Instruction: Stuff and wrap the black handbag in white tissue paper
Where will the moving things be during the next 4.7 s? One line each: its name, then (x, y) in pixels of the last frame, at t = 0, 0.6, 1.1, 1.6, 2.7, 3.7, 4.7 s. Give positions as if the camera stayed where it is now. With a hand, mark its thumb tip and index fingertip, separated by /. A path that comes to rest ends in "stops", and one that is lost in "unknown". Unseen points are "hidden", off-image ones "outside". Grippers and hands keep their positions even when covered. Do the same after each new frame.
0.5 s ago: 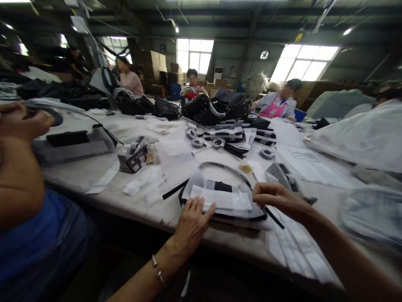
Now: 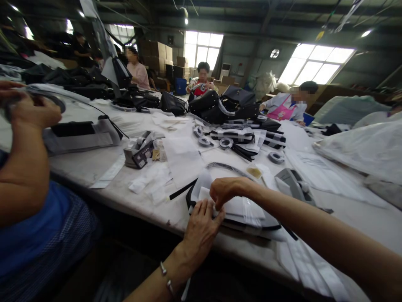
coiled strap wrapped in translucent film: hidden hidden hidden hidden (220, 160) (218, 182) (222, 180)
piece of clear tape: (214, 209) (209, 195) hidden hidden hidden hidden hidden
left hand: (215, 221)/(224, 207) (218, 222)/(224, 200) (219, 237)/(215, 221) (205, 176)/(207, 176) (211, 146)/(215, 147) (203, 178)/(207, 174) (190, 171)/(196, 160)
right hand: (221, 210)/(221, 208) (216, 199)/(213, 182) (205, 189)/(206, 175) (199, 200)/(199, 184) (199, 196)/(200, 182) (222, 176)/(216, 175) (223, 174)/(220, 175)

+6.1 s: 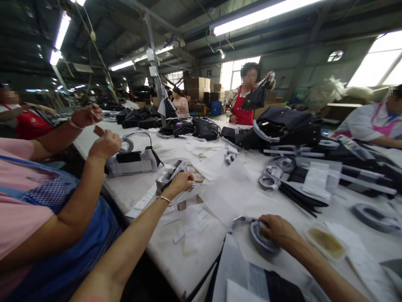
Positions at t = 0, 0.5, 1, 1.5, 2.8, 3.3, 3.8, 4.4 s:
wide brown cardboard strip: hidden hidden hidden (196, 192) (265, 207) (268, 209) (267, 218) (250, 215)
narrow brown cardboard strip: hidden hidden hidden hidden hidden (271, 195) (271, 198) (257, 211)
left hand: (190, 184)/(194, 182) (196, 195)/(197, 198) (187, 198)/(189, 196) (188, 202)/(189, 202) (253, 198)/(254, 201) (266, 204)/(262, 203) (274, 218)/(273, 220) (253, 201)/(257, 208)
right hand: (267, 230)/(260, 227) (267, 229)/(261, 227) (268, 230)/(260, 226) (267, 230)/(260, 226) (266, 229)/(261, 226) (266, 231)/(262, 217) (269, 208)/(267, 205) (260, 227)/(255, 218)

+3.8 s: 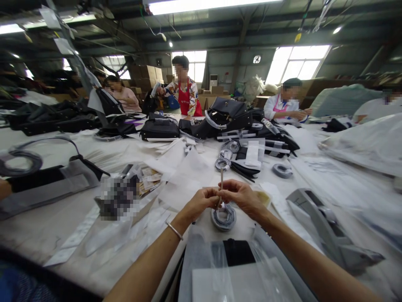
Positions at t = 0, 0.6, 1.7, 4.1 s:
coiled strap wrapped in translucent film: (224, 217) (224, 217) (224, 217) (216, 208)
wide brown cardboard strip: (219, 200) (205, 204) (220, 189) (220, 187)
narrow brown cardboard strip: (222, 180) (212, 196) (246, 173) (246, 177)
left hand: (224, 198)/(224, 200) (204, 190)/(210, 194) (212, 201)/(211, 196) (209, 197)/(207, 201)
right hand: (219, 191)/(218, 188) (215, 211)/(210, 204) (233, 195)/(233, 180) (216, 199)/(211, 193)

